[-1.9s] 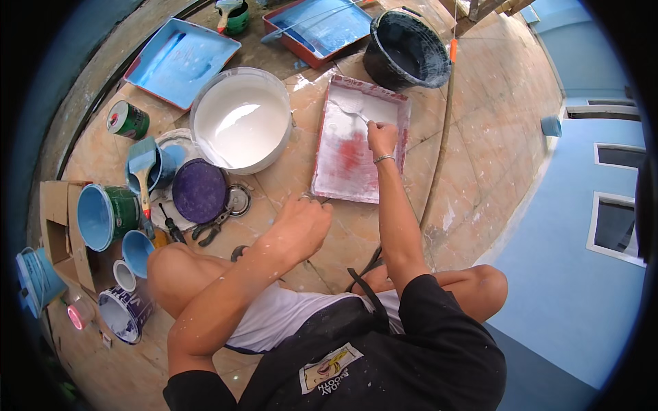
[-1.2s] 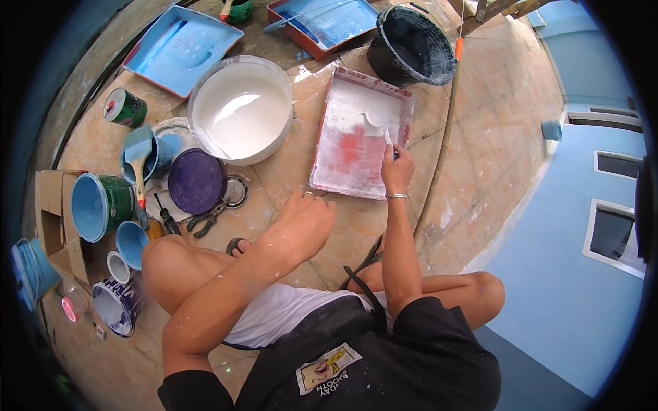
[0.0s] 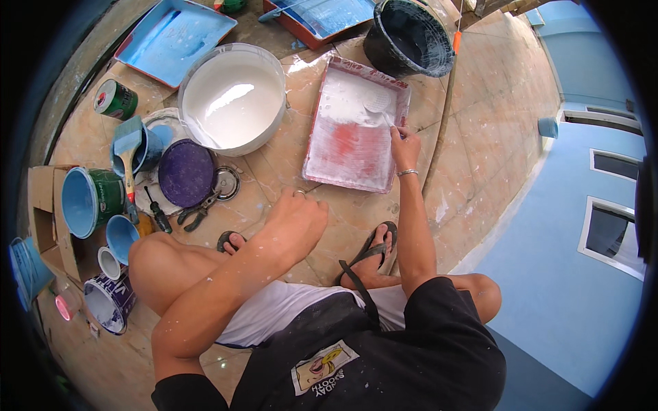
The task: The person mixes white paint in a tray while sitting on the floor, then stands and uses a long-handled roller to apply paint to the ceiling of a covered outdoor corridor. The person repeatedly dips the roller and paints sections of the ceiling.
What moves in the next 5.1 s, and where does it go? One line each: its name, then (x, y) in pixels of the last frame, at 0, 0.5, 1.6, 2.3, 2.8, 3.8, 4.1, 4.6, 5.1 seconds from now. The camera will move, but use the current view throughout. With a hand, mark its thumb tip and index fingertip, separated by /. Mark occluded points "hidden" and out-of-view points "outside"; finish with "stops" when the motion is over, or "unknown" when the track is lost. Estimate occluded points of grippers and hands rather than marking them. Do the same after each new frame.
slotted spoon with blue handle: (390, 121) (369, 123) (400, 120) (373, 131) (376, 105) (390, 113) (396, 116) (391, 113) (358, 106)
right hand: (395, 127)/(396, 128) (373, 138)/(374, 138) (406, 145)/(407, 138) (386, 164)/(385, 151) (392, 114)/(393, 117) (406, 126)/(403, 129) (407, 125)/(402, 129) (395, 120)/(394, 122) (371, 113)/(371, 116)

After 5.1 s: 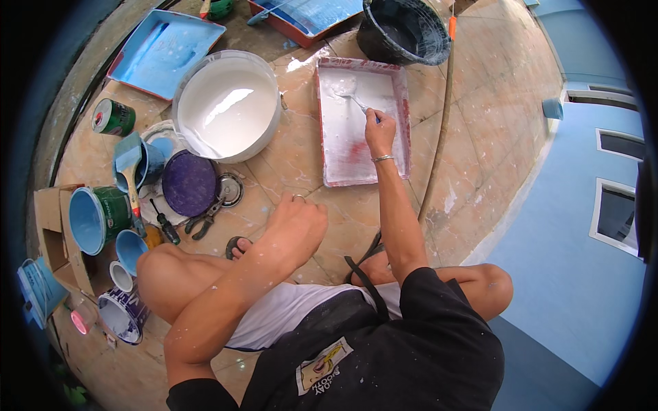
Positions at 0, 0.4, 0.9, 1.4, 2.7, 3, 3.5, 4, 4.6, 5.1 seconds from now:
slotted spoon with blue handle: (357, 102) (352, 100) (358, 103) (378, 103) (375, 102) (353, 104) (345, 100) (381, 102) (380, 104) (348, 103)
right hand: (370, 108)/(370, 110) (362, 108)/(361, 110) (375, 109)/(368, 118) (395, 113)/(387, 118) (384, 114)/(382, 116) (367, 111)/(366, 113) (364, 108)/(358, 115) (392, 112)/(386, 118) (388, 113)/(384, 119) (364, 108)/(360, 113)

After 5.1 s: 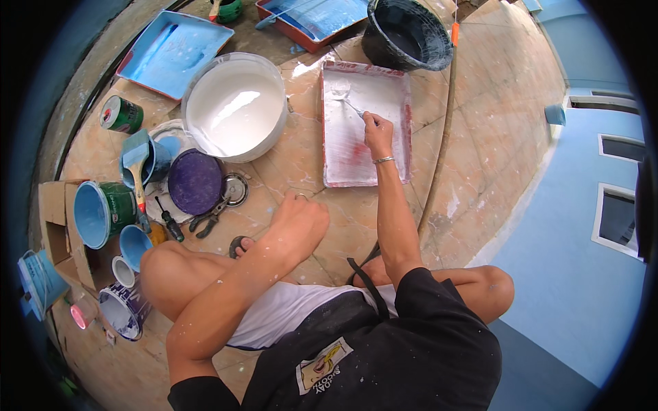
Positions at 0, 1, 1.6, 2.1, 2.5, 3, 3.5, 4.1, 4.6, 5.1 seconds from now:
slotted spoon with blue handle: (353, 107) (380, 112) (378, 108) (368, 107) (366, 118) (367, 123) (365, 140) (378, 115) (397, 139) (395, 128)
right hand: (368, 112)/(365, 118) (397, 120)/(389, 129) (394, 118)/(388, 124) (377, 117)/(372, 123) (385, 129)/(379, 135) (388, 138)/(385, 140) (389, 142)/(389, 147) (398, 129)/(396, 132) (412, 148)/(406, 153) (409, 143)/(401, 146)

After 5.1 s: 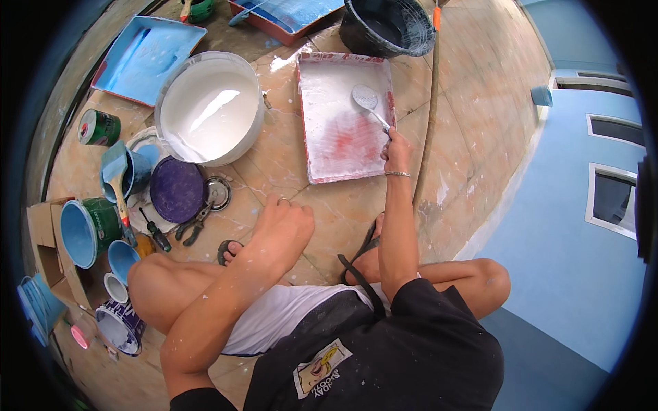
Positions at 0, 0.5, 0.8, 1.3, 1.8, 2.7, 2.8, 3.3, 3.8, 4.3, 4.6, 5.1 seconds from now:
slotted spoon with blue handle: (378, 117) (377, 101) (353, 96) (377, 100) (376, 98) (372, 116) (367, 121) (360, 100) (251, 119) (242, 119) stops
paint roller on long bamboo pole: (433, 111) (433, 111) (433, 111) (433, 111) (433, 111) (433, 111) (433, 111) (433, 111) (433, 111) (423, 115) (425, 109) (434, 80)
left hand: (293, 231)/(297, 223) (291, 232)/(295, 224) (292, 230)/(295, 223) (290, 231)/(293, 224) (289, 228)/(292, 221) (300, 234)/(303, 227) (300, 235)/(303, 227) (302, 239)/(303, 231) (304, 235)/(305, 226) (297, 146)/(292, 139) (300, 136)/(301, 123) (294, 149)/(293, 133)
right hand: (393, 132)/(385, 136) (384, 109)/(381, 114) (372, 106)/(367, 112) (391, 110)/(386, 115) (385, 107)/(381, 111) (371, 144)/(374, 139) (371, 147)/(374, 141) (383, 135)/(372, 135) (316, 121)/(319, 120) (394, 221)/(403, 219) (401, 231)/(403, 238) (416, 229)/(418, 242)

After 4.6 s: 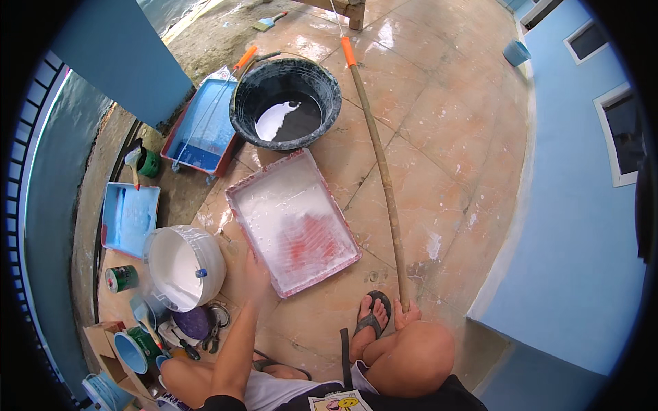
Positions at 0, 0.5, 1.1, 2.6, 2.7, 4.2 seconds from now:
red paint tray coated in white paint: (294, 222) (296, 224) (333, 295) outside outside outside
paint roller on long bamboo pole: (381, 164) (362, 142) (325, 266) outside outside outside
left hand: (262, 256)/(261, 242) (265, 265)/(261, 250) (284, 298)/(287, 282) outside outside outside
right hand: (397, 300)/(403, 305) (389, 313)/(397, 323) outside outside outside unknown

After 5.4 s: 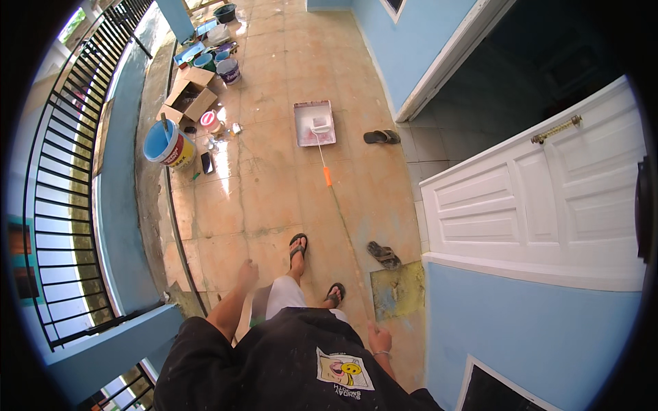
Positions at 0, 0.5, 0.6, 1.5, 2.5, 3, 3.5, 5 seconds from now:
paint roller on long bamboo pole: (344, 228) (344, 221) (343, 218) (345, 231) (360, 246) (354, 174) (550, 236) hidden
left hand: (255, 266)/(249, 260) (292, 291)/(287, 284) (289, 292)/(284, 286) (319, 284)/(318, 280) (369, 306)/(360, 299) (380, 297)/(372, 289) (465, 346)/(447, 321) unknown
right hand: (370, 324)/(374, 333) (365, 301)/(368, 307) (363, 297)/(366, 303) (370, 319)/(376, 326) (376, 337)/(378, 340) (371, 341)/(377, 332) (375, 368)/(380, 360) (307, 372)/(325, 356)

